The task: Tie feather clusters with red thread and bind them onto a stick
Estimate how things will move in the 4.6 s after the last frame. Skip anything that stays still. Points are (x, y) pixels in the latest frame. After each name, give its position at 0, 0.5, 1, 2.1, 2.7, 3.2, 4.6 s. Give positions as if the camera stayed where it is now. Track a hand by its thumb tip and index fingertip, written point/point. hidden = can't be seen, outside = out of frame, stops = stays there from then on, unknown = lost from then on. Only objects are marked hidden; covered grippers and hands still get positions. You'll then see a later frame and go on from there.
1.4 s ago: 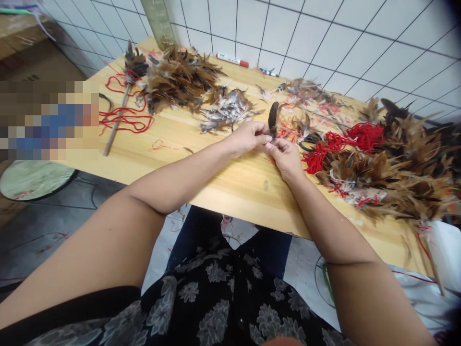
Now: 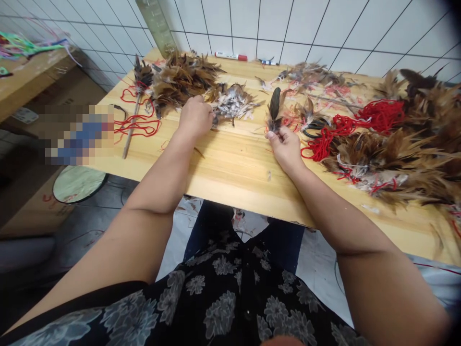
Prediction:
feather cluster with a long black feather: (275, 111) (274, 113) (273, 112) (267, 114) (267, 116) (257, 118) (249, 118)
small grey-brown feather: hidden (236, 130) (238, 133) (258, 122) hidden hidden hidden
left hand: (212, 115)/(212, 117) (229, 130)/(225, 131) (230, 137)/(230, 135) (266, 129)/(250, 133) (271, 131)/(253, 131) (271, 137)/(256, 138) (268, 133)/(253, 133)
right hand: (263, 131)/(270, 140) (259, 130)/(267, 141) (258, 130)/(268, 141) (251, 129)/(264, 142) (247, 133)/(262, 144) (246, 140)/(256, 149) (250, 134)/(257, 144)

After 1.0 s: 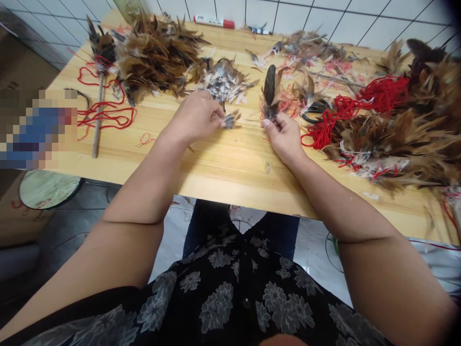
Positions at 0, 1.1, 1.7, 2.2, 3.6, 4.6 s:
feather cluster with a long black feather: (270, 94) (263, 96) (263, 99) (253, 101) (243, 101) (236, 99)
small grey-brown feather: (230, 120) (253, 106) hidden hidden hidden hidden
left hand: (221, 125)/(221, 123) (263, 115)/(245, 120) (269, 117)/(247, 117) (269, 124)/(252, 126) (265, 119)/(248, 119) (261, 105)/(245, 111)
right hand: (253, 116)/(264, 128) (245, 116)/(260, 130) (241, 121)/(258, 132) (241, 129)/(252, 138) (245, 122)/(253, 132) (245, 125)/(250, 131)

